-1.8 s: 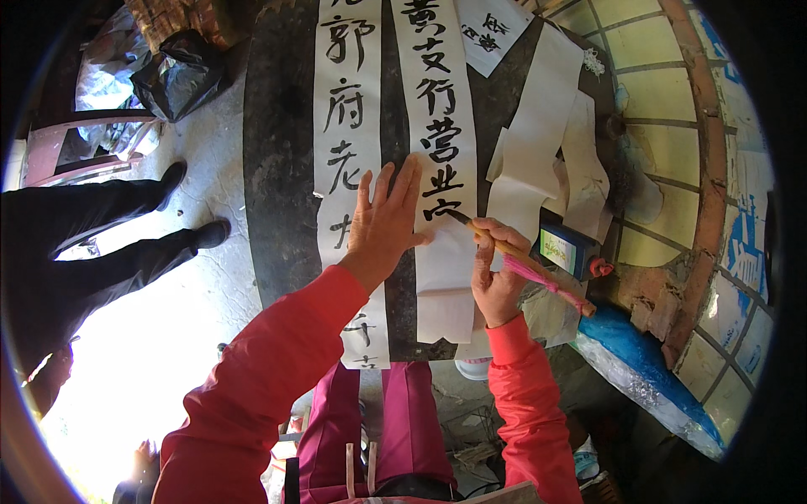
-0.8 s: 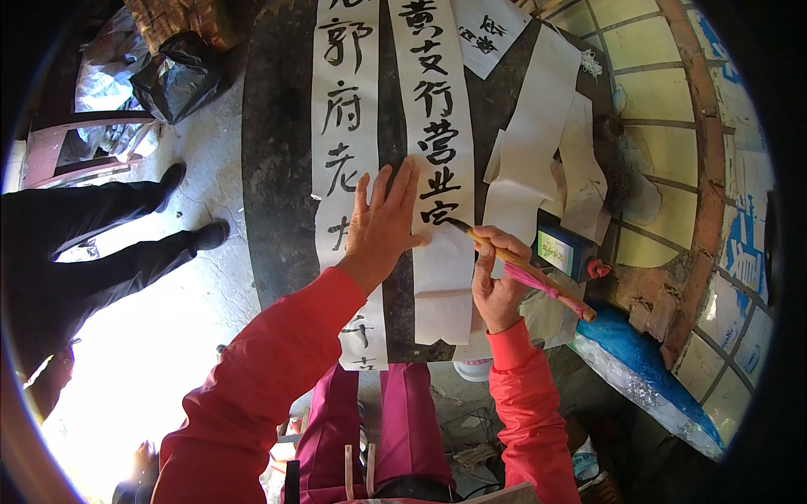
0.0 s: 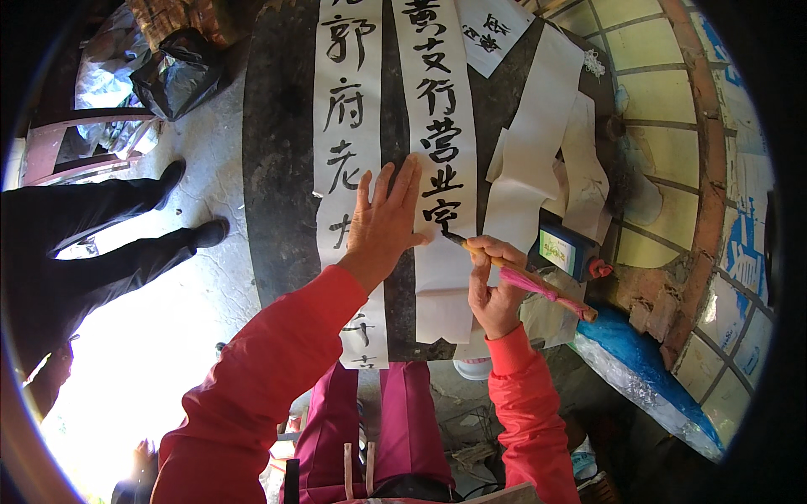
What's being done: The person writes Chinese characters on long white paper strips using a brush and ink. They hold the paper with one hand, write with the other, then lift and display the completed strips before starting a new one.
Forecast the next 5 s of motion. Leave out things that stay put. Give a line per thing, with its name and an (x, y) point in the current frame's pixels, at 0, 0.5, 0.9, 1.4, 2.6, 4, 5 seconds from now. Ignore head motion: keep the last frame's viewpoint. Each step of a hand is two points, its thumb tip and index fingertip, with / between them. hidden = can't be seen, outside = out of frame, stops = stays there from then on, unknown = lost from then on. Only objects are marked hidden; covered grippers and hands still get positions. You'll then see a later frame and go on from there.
bamboo calligraphy brush with pink ribbon: (521, 273) (507, 283) (530, 282) (555, 338) (504, 305) (507, 305) (521, 301)
left hand: (425, 243)/(415, 166) (421, 256)/(413, 168) (419, 255)/(412, 173) (425, 287)/(422, 246) (429, 295)/(419, 241) (426, 295)/(413, 238) (421, 290)/(410, 235)
right hand: (477, 253)/(486, 248) (467, 263)/(470, 254) (495, 259)/(504, 251) (523, 314)/(536, 310) (464, 283)/(472, 279) (470, 286)/(471, 282) (487, 294)/(489, 288)

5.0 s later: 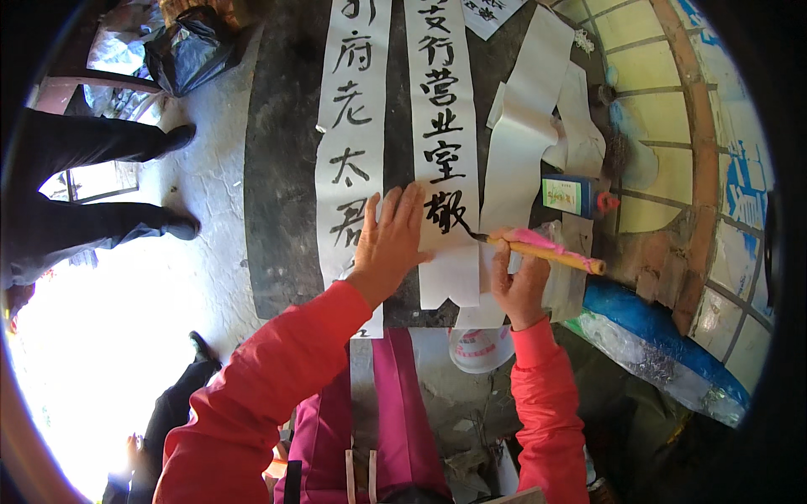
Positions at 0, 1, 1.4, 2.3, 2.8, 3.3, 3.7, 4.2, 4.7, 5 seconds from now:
bamboo calligraphy brush with pink ribbon: (537, 251) (504, 301) (511, 306) (493, 316) (512, 302) (514, 303) (516, 311) (515, 324) (523, 317) (682, 275)
left hand: (428, 254)/(418, 189) (428, 289)/(424, 239) (426, 287)/(423, 238) (424, 293)/(423, 237) (424, 293)/(424, 237) (424, 294)/(427, 238) (423, 293)/(427, 238) (423, 293)/(426, 238) (423, 293)/(427, 240) (422, 324)/(425, 265)
right hand: (501, 245)/(502, 237) (466, 280)/(473, 275) (471, 286)/(483, 282) (459, 297)/(462, 292) (478, 278)/(486, 275) (479, 285)/(484, 281) (487, 287)/(492, 286) (480, 302)/(486, 303) (499, 299)/(503, 295) (663, 245)/(668, 240)

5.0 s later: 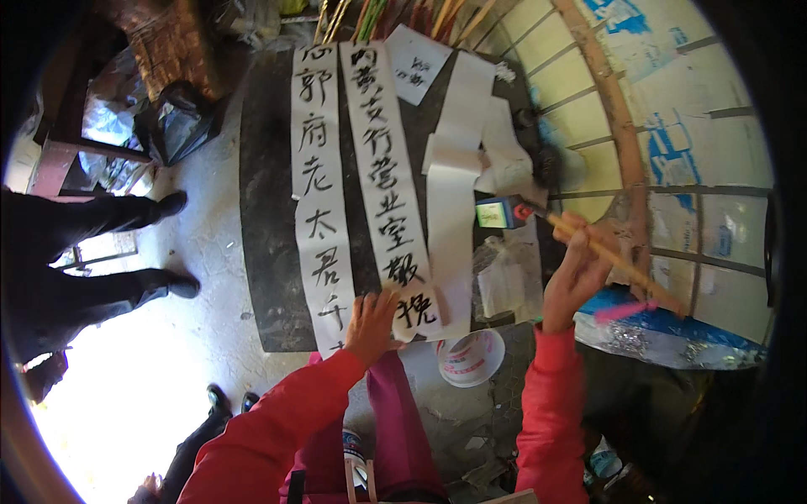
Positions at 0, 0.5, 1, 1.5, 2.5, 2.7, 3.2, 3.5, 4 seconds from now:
bamboo calligraphy brush with pink ribbon: (599, 252) (589, 123) (572, 113) (573, 120) (557, 116) stops
white paper strip inscribed 农业银行内黄支行营业室: (377, 145) (377, 145) (377, 145) (377, 145) (377, 145) (364, 175) (359, 174) (358, 174) (349, 175)
left hand: (402, 344)/(395, 294) (413, 388)/(389, 343) (418, 386)/(389, 355) (402, 334)/(377, 310) (392, 319)/(366, 302) (384, 317)/(360, 301) (354, 297)/(332, 281) (336, 243)/(332, 237) (345, 255)/(353, 252)
right hand: (574, 234)/(580, 228) (572, 115)/(576, 111) (559, 107)/(563, 103) (560, 108)/(561, 108) (389, 210)/(393, 200) (393, 211)/(395, 200) (395, 209)/(398, 198) (405, 213)/(409, 205) (404, 142)/(407, 146)

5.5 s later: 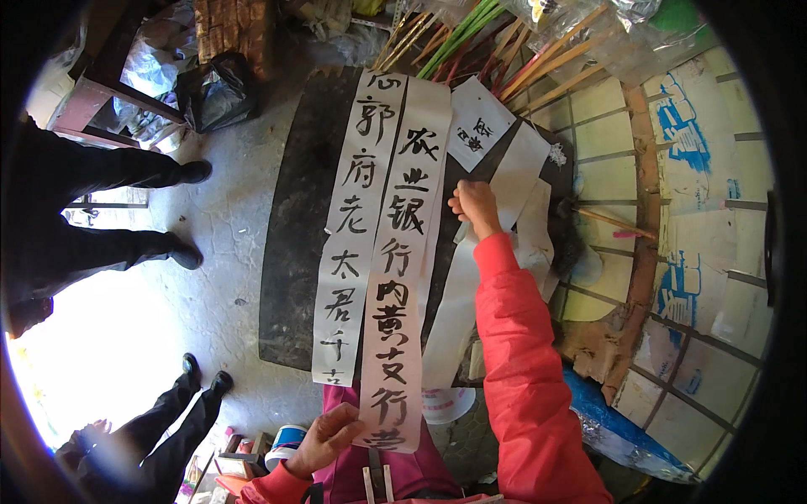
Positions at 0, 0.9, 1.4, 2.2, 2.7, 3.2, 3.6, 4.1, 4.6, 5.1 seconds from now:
white paper strip inscribed 农业银行内黄支行营业室: (392, 294) (377, 292) (357, 322) hidden hidden outside outside outside outside outside
left hand: (358, 427)/(365, 420) (331, 432)/(334, 431) (290, 468)/(296, 461) unknown
right hand: (460, 177)/(454, 188) (461, 101)/(463, 104) (547, 2)/(540, 5) unknown

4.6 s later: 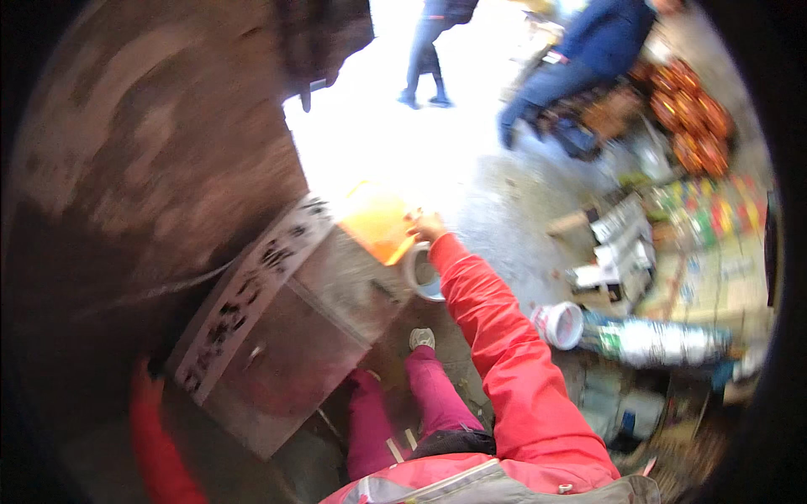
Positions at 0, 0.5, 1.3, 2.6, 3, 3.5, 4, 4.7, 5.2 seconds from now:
white paper strip inscribed 悼念郭府老太君千古: (553, 294) (553, 294) (619, 236) (397, 227) (315, 282) (353, 406) (312, 382) (292, 340) (311, 312)
left hand: (161, 377)/(148, 354) (494, 359)/(491, 334) (595, 253)/(586, 247) (211, 500)/(204, 475) (114, 477)/(119, 459) (79, 427)/(87, 412) (116, 451)/(118, 450) (188, 442)/(184, 441) (211, 415)/(209, 414)
right hand: (406, 210)/(406, 214) (592, 297)/(586, 300) (611, 308)/(606, 312) (597, 221)/(557, 240) (507, 206)/(444, 205) (476, 225)/(447, 232) (462, 218)/(454, 220) (423, 188)/(423, 192) (436, 236)/(434, 241)

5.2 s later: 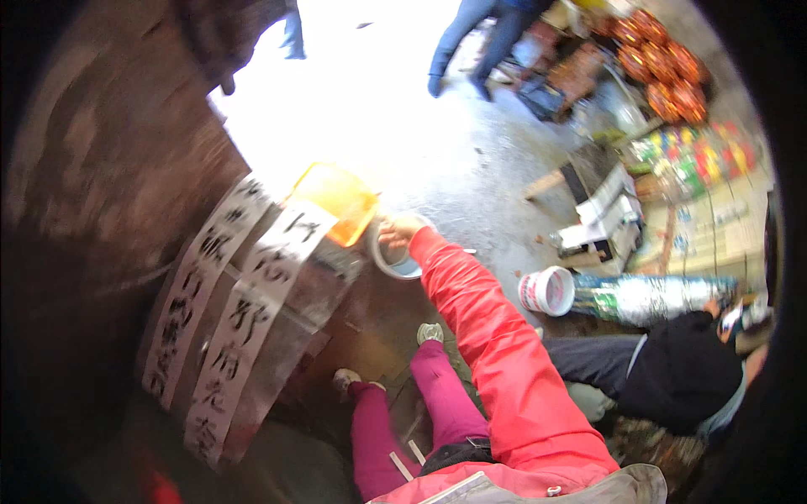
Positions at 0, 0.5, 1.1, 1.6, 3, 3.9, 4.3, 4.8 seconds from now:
left hand: (186, 474)/(183, 471) (401, 355)/(394, 353) (538, 195)/(536, 197) (588, 191)/(593, 189) (592, 182)/(601, 173) (595, 174)/(606, 167) stops
right hand: (382, 214)/(378, 219) (541, 254)/(538, 258) (574, 234)/(572, 238) (542, 254)/(539, 258) (629, 215)/(628, 216) (649, 242)/(646, 243) stops

